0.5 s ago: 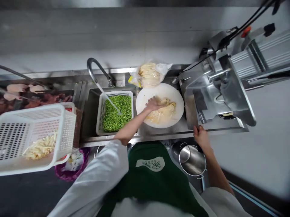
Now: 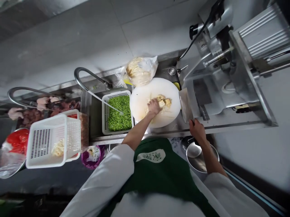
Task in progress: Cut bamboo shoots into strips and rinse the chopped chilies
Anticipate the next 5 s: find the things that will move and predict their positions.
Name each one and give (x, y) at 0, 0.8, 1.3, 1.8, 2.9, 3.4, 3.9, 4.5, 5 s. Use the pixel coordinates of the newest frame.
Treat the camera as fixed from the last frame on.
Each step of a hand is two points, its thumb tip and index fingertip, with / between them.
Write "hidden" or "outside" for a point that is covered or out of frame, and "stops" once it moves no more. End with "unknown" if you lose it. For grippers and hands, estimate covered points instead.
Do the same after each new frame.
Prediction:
steel cleaver with black handle: (186, 106) (187, 107) (184, 115) (181, 125) (162, 123) (152, 118) (34, 136) (132, 117) (153, 112)
second handful of pale bamboo strips: (159, 104) (131, 96) (33, 140) (60, 144) stops
scoop of loose bamboo strips: hidden (150, 112) (150, 112) (150, 112) (158, 111) (146, 102) outside hidden hidden
left hand: (161, 110)/(156, 101) (138, 101)/(133, 97) (36, 141)/(33, 140) (51, 127)/(49, 123) (162, 118)/(162, 109) (147, 112)/(150, 103) (17, 138)/(13, 133) (16, 127)/(17, 123) (126, 77)/(123, 72)

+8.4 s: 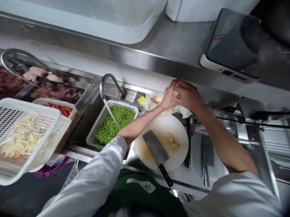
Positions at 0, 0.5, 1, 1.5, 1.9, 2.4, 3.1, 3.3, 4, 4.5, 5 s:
steel cleaver with black handle: (156, 148) (156, 148) (156, 148) (160, 156) (163, 156) (173, 158) (162, 143) (161, 142) (167, 138) (165, 140) (158, 142)
bunch of pale bamboo shoots: (176, 93) (180, 98) (145, 143) (147, 145) (150, 140) (150, 145) (149, 144) (149, 143) (155, 144) (152, 147) (153, 147)
left hand: (181, 97)/(181, 84) (187, 103)/(182, 85) (154, 145)/(158, 133) (155, 152)/(160, 137) (153, 145)/(156, 128) (155, 150)/(155, 127) (153, 151)/(153, 132) (153, 152)/(153, 132) (158, 151)/(159, 132) (150, 136)/(150, 131) (152, 143)/(150, 134)
right hand: (174, 94)/(173, 90) (174, 98)/(172, 94) (157, 144)/(157, 141) (164, 171)/(164, 161) (171, 185)/(169, 176) (175, 189)/(175, 188) (164, 170)/(164, 172) (164, 168)/(164, 170) (171, 159)/(172, 160) (172, 170)/(174, 171) (166, 165)/(169, 166)

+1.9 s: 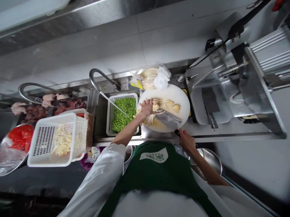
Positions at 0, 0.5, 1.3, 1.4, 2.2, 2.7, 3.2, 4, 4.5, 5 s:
steel cleaver with black handle: (169, 121) (177, 117) (163, 109) (162, 108) (167, 105) (164, 105) (160, 109) (155, 106) stops
bunch of pale bamboo shoots: (151, 110) (151, 112) (152, 114) (152, 114) (157, 112) (155, 114) (157, 115) (157, 114) (155, 113) (154, 108)
left hand: (156, 113)/(153, 99) (158, 116)/(152, 98) (158, 119)/(152, 103) (158, 119)/(153, 104) (162, 116)/(157, 101) (150, 107)/(150, 105) (154, 112)/(150, 107) (161, 120)/(151, 108) (157, 116)/(151, 108) (158, 114)/(155, 108)
right hand: (181, 137)/(179, 132) (184, 137)/(184, 137) (169, 126)/(170, 128) (169, 125)/(170, 127) (174, 118)/(177, 119) (175, 123)/(178, 124) (170, 122)/(174, 123) (166, 118)/(169, 118) stops

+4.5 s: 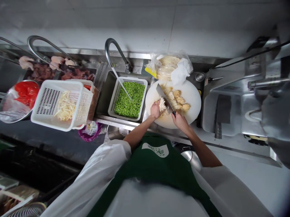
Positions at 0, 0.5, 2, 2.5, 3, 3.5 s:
steel cleaver with black handle: (165, 98) (165, 98) hidden (174, 103) (192, 136) (201, 132)
bunch of pale bamboo shoots: (161, 106) (163, 101) (66, 110) (66, 107) stops
left hand: (163, 110)/(160, 100) (167, 108)/(165, 101) (60, 106)/(50, 109) (71, 92)/(76, 90) (170, 93)/(166, 86) (176, 109)/(168, 92)

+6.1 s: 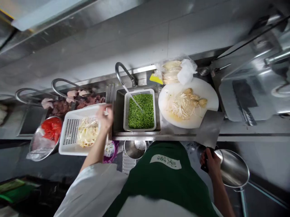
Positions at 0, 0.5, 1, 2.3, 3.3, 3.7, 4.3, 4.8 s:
steel cleaver with black handle: (209, 129) (213, 133) (202, 127) (106, 129) (228, 136) (254, 142) (251, 125) (208, 122)
scoop of loose bamboo strips: (180, 106) (180, 106) (187, 110) (85, 110) hidden hidden hidden hidden
left hand: (111, 108)/(112, 106) (179, 96)/(177, 92) (187, 112)/(186, 103) (97, 114)/(87, 107) (169, 108)/(173, 109) (182, 98)/(184, 99) (198, 113)/(199, 114) (179, 117)/(178, 117)
right hand: (206, 147)/(206, 153) (211, 152)/(209, 158) (200, 143)/(199, 150) (110, 142)/(120, 144) (215, 162)/(218, 167) (243, 166)/(242, 173) (248, 150)/(245, 154) (226, 148)/(226, 147)

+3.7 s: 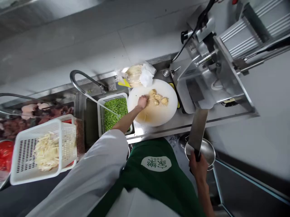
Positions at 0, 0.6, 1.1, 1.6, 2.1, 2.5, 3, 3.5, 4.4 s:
steel cleaver with black handle: (198, 130) (197, 116) (169, 118) (158, 121) (177, 112) (180, 110) (178, 110) (173, 112) (176, 99)
left hand: (147, 100)/(149, 101) (160, 112)/(162, 113) (144, 118)/(145, 119) (142, 119)/(143, 119) (154, 107)/(155, 107) (153, 95)/(153, 93) (147, 101)/(146, 96) (148, 115)/(140, 109) (146, 120)/(146, 119)
right hand: (191, 151)/(193, 157) (195, 137)/(196, 140) (181, 139)/(182, 138) (173, 134)/(175, 135) (184, 131)/(186, 134) (185, 129)/(186, 133) (184, 129)/(186, 132) (181, 131)/(182, 132) (182, 115)/(187, 116)

